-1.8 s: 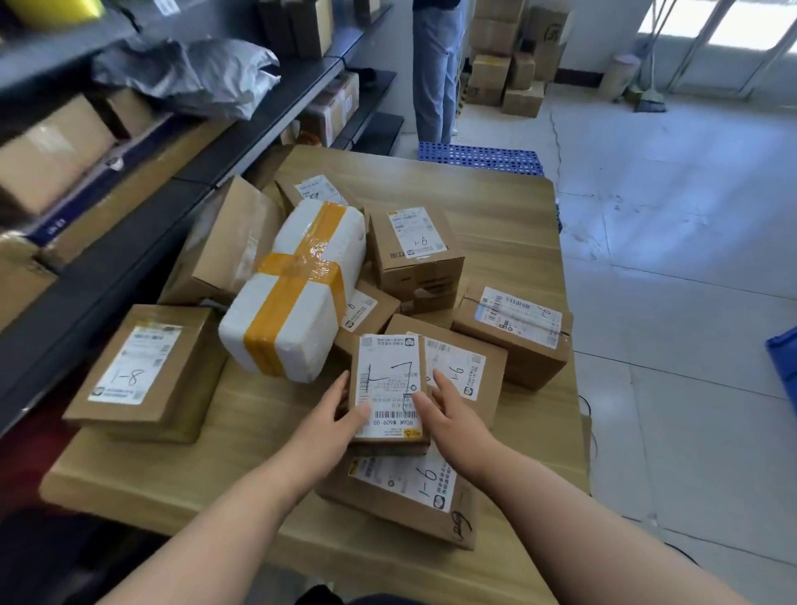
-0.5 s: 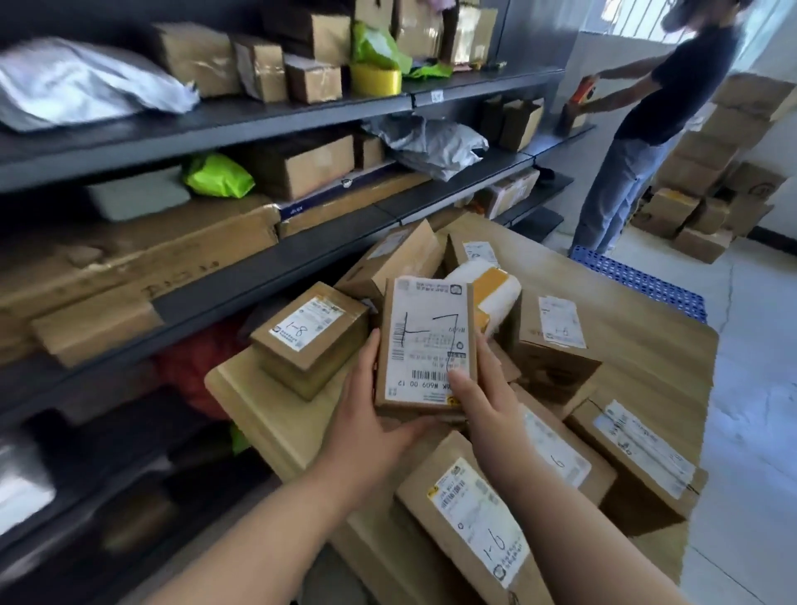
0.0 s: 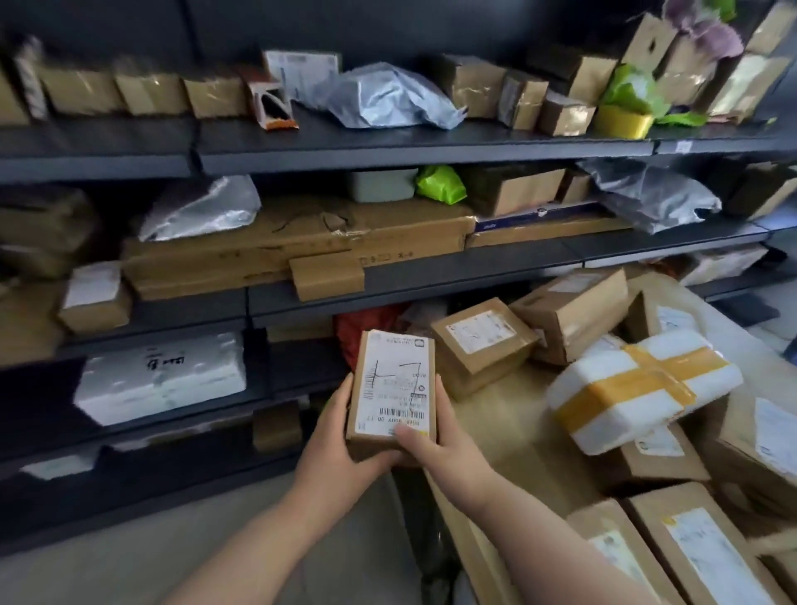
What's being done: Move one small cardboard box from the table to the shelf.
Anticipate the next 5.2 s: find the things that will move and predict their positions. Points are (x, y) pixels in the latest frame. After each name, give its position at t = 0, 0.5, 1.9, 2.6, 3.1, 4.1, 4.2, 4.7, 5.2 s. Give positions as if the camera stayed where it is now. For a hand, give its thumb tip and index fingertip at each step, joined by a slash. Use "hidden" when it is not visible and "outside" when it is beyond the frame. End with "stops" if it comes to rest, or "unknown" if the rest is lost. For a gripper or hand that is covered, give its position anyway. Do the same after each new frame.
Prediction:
small cardboard box marked 1-7: (394, 393) outside hidden hidden hidden hidden hidden hidden hidden
left hand: (407, 454)/(367, 373) (45, 473)/outside unknown
right hand: (389, 428)/(412, 368) outside/(11, 378) unknown

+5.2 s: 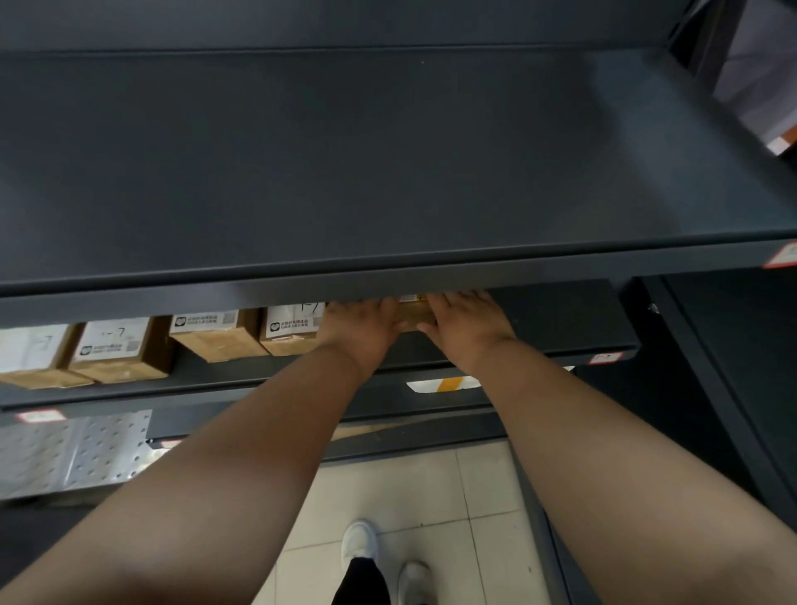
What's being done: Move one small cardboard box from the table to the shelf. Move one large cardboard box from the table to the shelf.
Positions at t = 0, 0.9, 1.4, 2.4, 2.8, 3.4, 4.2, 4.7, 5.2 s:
left hand: (402, 312)/(388, 291) (341, 492)/(308, 420) outside unknown
right hand: (418, 315)/(425, 281) (345, 501)/(320, 420) outside/(179, 582) unknown

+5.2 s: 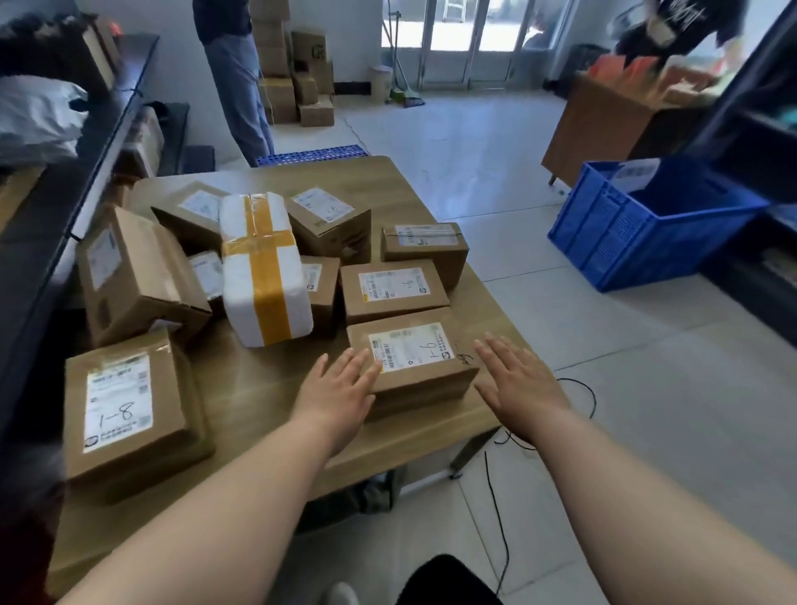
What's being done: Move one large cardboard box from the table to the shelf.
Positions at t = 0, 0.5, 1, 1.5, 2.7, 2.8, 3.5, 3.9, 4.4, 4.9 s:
large taped cardboard box marked 1-6 and 9-1: (411, 358) (411, 358) (411, 355) (416, 377) (377, 391) (377, 393) (291, 497) outside outside hidden
left hand: (376, 386)/(381, 348) (409, 336)/(404, 306) (409, 349)/(396, 323) (408, 365)/(410, 337) (379, 408)/(336, 397) (388, 410)/(334, 400) (298, 546)/(235, 549) outside outside unknown
right hand: (475, 375)/(479, 332) (472, 320)/(467, 286) (446, 315)/(435, 292) (449, 336)/(448, 341) (410, 385)/(398, 354) (412, 386)/(396, 356) (338, 507)/(319, 451) outside outside unknown

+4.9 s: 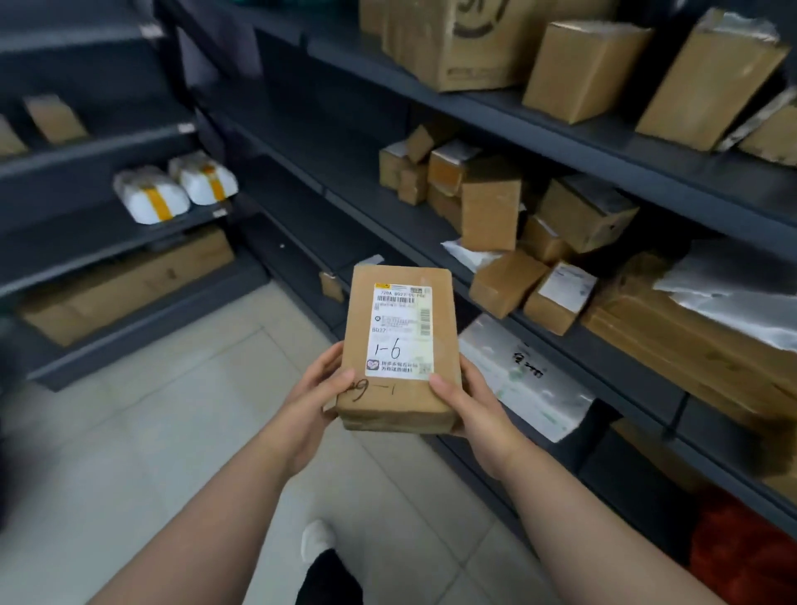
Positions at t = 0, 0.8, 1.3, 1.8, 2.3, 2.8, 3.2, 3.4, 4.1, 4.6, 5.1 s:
large taped cardboard box marked 1-6 and 9-1: (400, 346) (163, 229) (69, 160) outside outside outside outside outside outside outside outside
left hand: (360, 374)/(352, 342) (128, 255)/(129, 242) (40, 185)/(33, 176) outside outside outside outside outside outside outside outside
right hand: (424, 375)/(442, 346) (181, 230)/(204, 230) (97, 157)/(109, 156) outside outside outside outside outside outside outside outside

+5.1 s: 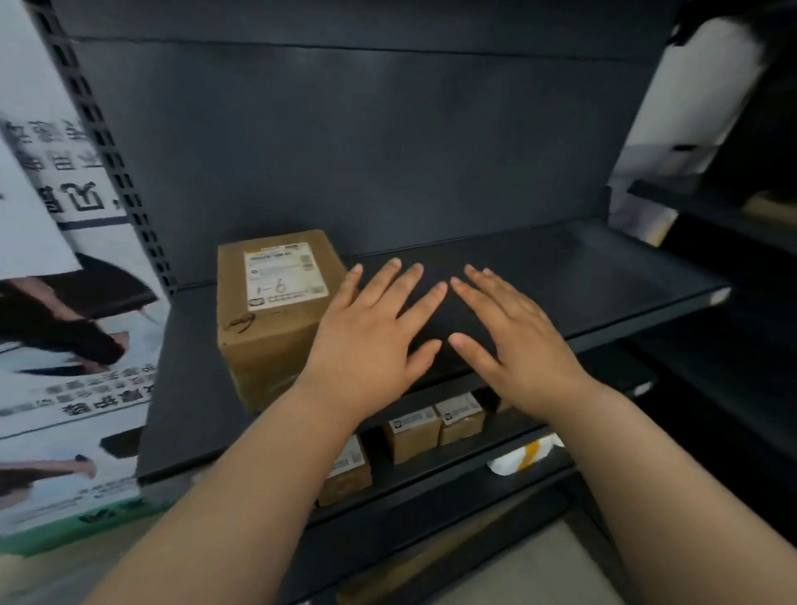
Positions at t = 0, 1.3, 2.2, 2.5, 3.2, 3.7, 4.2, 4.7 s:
left hand: (435, 340)/(431, 289) outside unknown

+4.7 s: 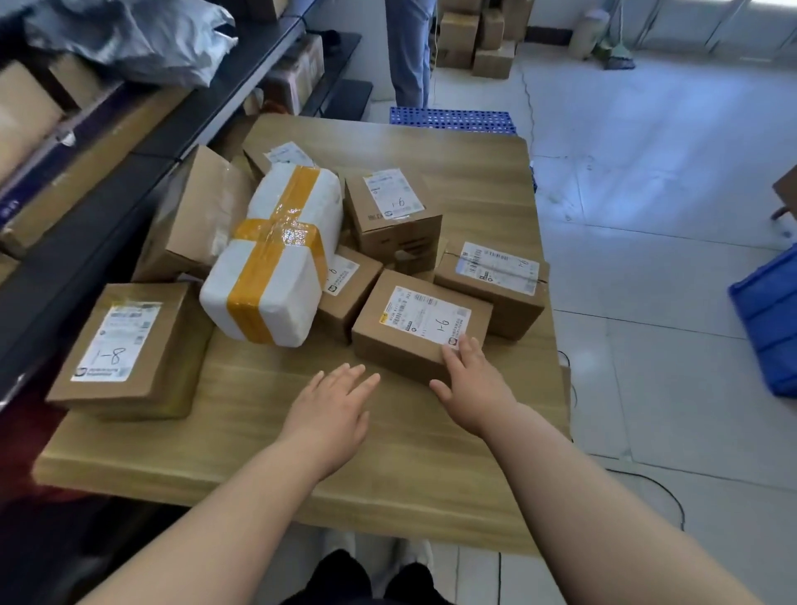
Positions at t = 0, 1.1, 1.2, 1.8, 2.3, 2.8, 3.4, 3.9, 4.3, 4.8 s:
large cardboard box marked 1-6: (421, 327) (396, 384) (397, 383) (426, 386) (427, 276) (319, 269) outside hidden hidden hidden
left hand: (370, 402)/(378, 360) (376, 398)/(365, 345) (379, 409)/(348, 346) (425, 478)/(371, 375) (422, 338)/(367, 267) (237, 374)/(200, 282) unknown
right hand: (431, 377)/(446, 339) (435, 399)/(451, 376) (429, 398)/(452, 363) (446, 415)/(462, 400) (455, 334)/(457, 289) (373, 328)/(363, 275) outside unknown

